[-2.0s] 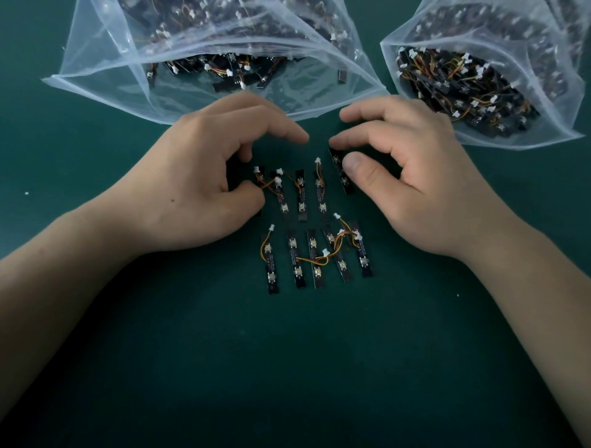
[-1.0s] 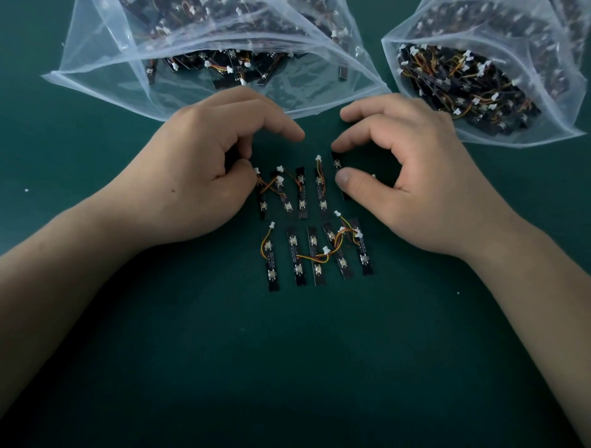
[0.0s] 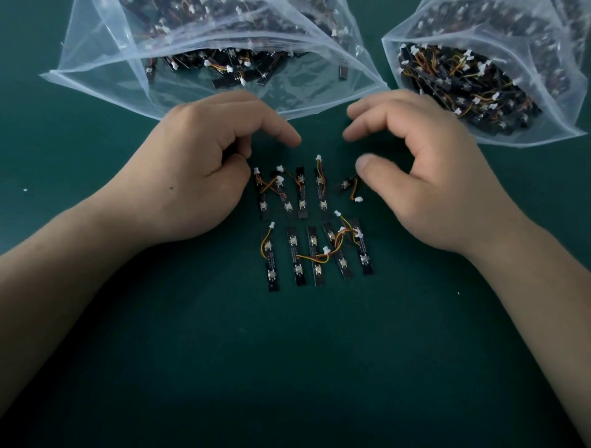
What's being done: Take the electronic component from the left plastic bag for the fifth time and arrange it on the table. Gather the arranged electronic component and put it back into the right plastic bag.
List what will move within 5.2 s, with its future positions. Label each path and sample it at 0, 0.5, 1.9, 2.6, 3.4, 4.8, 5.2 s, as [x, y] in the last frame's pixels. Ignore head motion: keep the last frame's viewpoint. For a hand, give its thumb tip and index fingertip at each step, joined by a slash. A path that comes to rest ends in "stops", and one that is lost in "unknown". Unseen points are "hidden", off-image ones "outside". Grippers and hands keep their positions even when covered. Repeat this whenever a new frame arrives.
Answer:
black circuit strip with orange wire: [261, 192] [261, 192] [261, 192] [261, 192] [282, 185] hidden hidden
black circuit strip with orange wire: [321, 191] [321, 191] [321, 191] [321, 191] [321, 191] [343, 158] [371, 174]
black circuit strip with orange wire: [296, 256] [296, 256] [296, 256] [296, 256] [296, 256] [296, 256] [307, 271]
black circuit strip with orange wire: [362, 247] [362, 247] [362, 247] [362, 247] [362, 247] hidden [358, 234]
left hand: [226, 165]/[290, 146] [228, 164]/[290, 146] [224, 170]/[202, 150] [228, 169]/[182, 165] [242, 174]/[271, 187] unknown
right hand: [364, 162]/[350, 145] [365, 161]/[377, 164] [381, 146]/[370, 147] [395, 157]/[389, 170] [385, 162]/[359, 176] [354, 157]/[352, 162] [383, 173]/[381, 178]

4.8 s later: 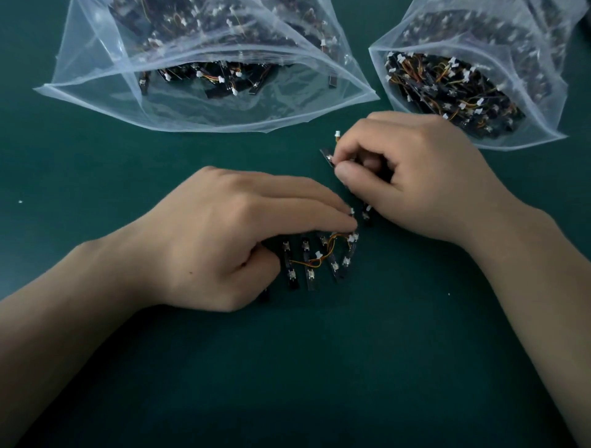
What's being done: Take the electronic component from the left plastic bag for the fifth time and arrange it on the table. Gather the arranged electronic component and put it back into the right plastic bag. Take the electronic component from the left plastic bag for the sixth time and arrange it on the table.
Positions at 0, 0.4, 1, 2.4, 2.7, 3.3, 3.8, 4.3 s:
black circuit strip with orange wire: [334, 164] [361, 179] [360, 179] hidden hidden hidden hidden hidden
black circuit strip with orange wire: [290, 262] [300, 276] [299, 235] hidden hidden hidden hidden hidden
black circuit strip with orange wire: [308, 262] [311, 272] [308, 231] hidden hidden hidden hidden hidden
black circuit strip with orange wire: hidden [325, 262] [316, 212] hidden hidden hidden hidden hidden
black circuit strip with orange wire: hidden [349, 239] [340, 200] hidden hidden hidden hidden hidden
right hand: [345, 163]/[343, 168] [373, 179]/[372, 183] [336, 207]/[363, 143] [427, 105]/[462, 60] [437, 100]/[434, 98] [417, 111]/[416, 99] [406, 116]/[396, 113] [344, 159]/[328, 167]

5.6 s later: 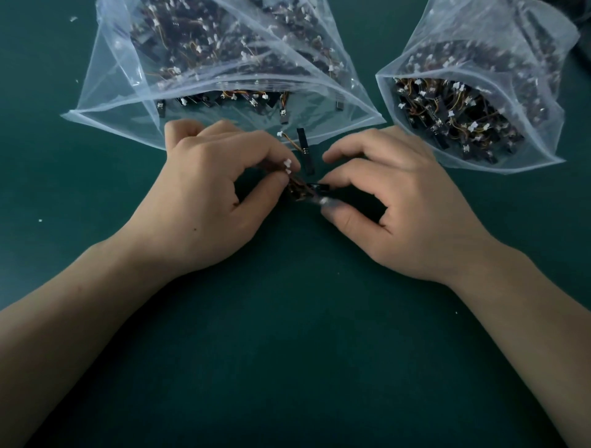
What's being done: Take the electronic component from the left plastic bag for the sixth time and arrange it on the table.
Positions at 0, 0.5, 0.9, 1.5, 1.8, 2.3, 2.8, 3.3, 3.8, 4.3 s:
black circuit strip with orange wire: [308, 196] [312, 217] [309, 214] [317, 224] stops
black circuit strip with orange wire: [309, 188] [302, 201] [306, 194] [356, 175] [356, 197] [343, 216] [339, 218] [339, 219] [334, 224] [334, 224]
black circuit strip with orange wire: [306, 151] [306, 151] [306, 151] [306, 151] [306, 151] [306, 151] [306, 151] [306, 151] [306, 151] [345, 148]
black circuit strip with orange wire: [290, 183] [273, 190] [266, 197] [267, 204] [268, 207] [269, 212] [292, 195] [284, 197] [288, 221] hidden
left hand: [279, 173]/[287, 171] [260, 191]/[295, 147] [242, 211]/[282, 191] [269, 183]/[281, 169] [283, 186]/[289, 168] [258, 183]/[289, 170] [281, 191]/[289, 179] [277, 190]/[283, 193] [278, 220]/[291, 208] [277, 227]/[291, 224]
right hand: [327, 201]/[327, 188] [313, 234]/[334, 215] [328, 209]/[325, 205] [370, 179]/[376, 183] [363, 200]/[378, 203] [354, 207]/[349, 196] [348, 213]/[342, 196] [348, 212]/[342, 197] [346, 209]/[341, 190] [353, 160]/[347, 163]

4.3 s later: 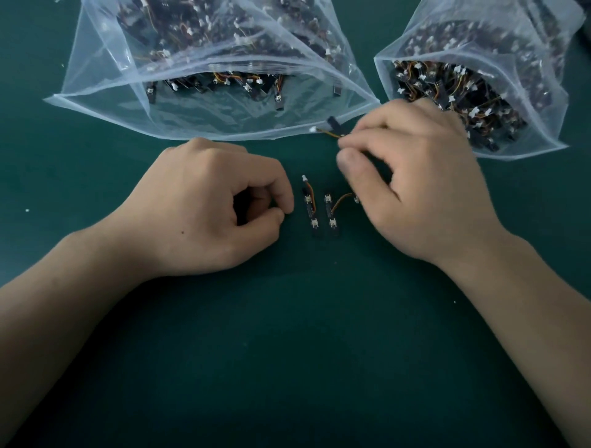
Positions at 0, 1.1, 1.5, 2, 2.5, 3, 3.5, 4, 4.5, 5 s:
black circuit strip with orange wire: [342, 135] [368, 227] [368, 228] [358, 229] [349, 216] stops
left hand: [272, 217]/[285, 213] [278, 205]/[280, 209] [278, 204]/[281, 211] [283, 214]/[307, 202] [291, 227]/[319, 220] [290, 218]/[298, 180] [288, 207]/[295, 163] [274, 188]/[287, 146] [260, 147]/[244, 97] [245, 136]/[212, 95]
right hand: [350, 147]/[343, 151] [391, 226]/[399, 219] [387, 236]/[397, 237] [372, 251]/[382, 249] [356, 234]/[367, 236] [351, 227]/[373, 234] [355, 225]/[380, 222] [350, 240]/[375, 214] [351, 231]/[374, 215] [352, 226]/[374, 215]

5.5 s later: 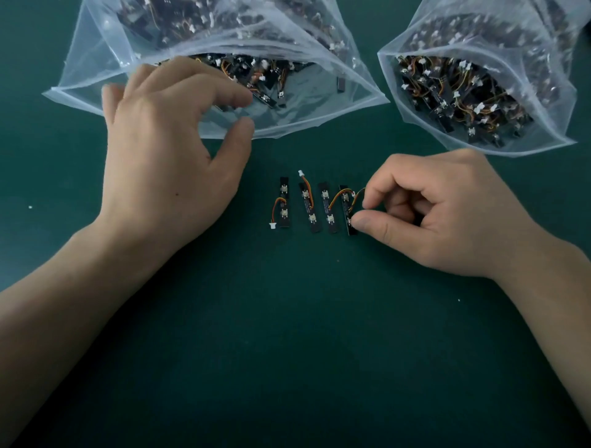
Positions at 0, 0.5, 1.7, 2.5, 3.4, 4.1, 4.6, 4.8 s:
black circuit strip with orange wire: hidden [260, 147] [250, 196] [263, 199] stops
left hand: [243, 115]/[243, 102] [232, 144]/[267, 145] [255, 210]/[263, 191] [257, 220]/[276, 179] [263, 211]/[286, 153] [258, 217]/[290, 157] [257, 219]/[289, 162] [252, 218]/[285, 165]
right hand: [354, 216]/[371, 212] [359, 203]/[373, 204] [358, 203]/[373, 206] [359, 204]/[374, 207] [320, 225]/[358, 210] [346, 222]/[378, 206] [351, 219]/[361, 201] [357, 209]/[355, 208]

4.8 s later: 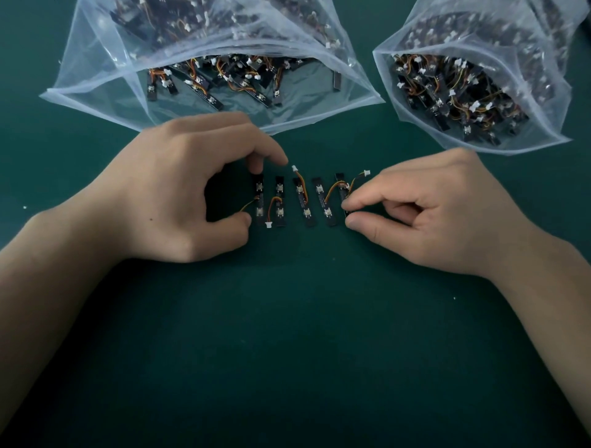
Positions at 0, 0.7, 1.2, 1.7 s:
bunch of wired black circuit strips: hidden hidden [200, 108] [210, 120]
left hand: [247, 217]/[281, 164] [214, 118]/[226, 87] [198, 123]/[204, 63] [211, 117]/[213, 87]

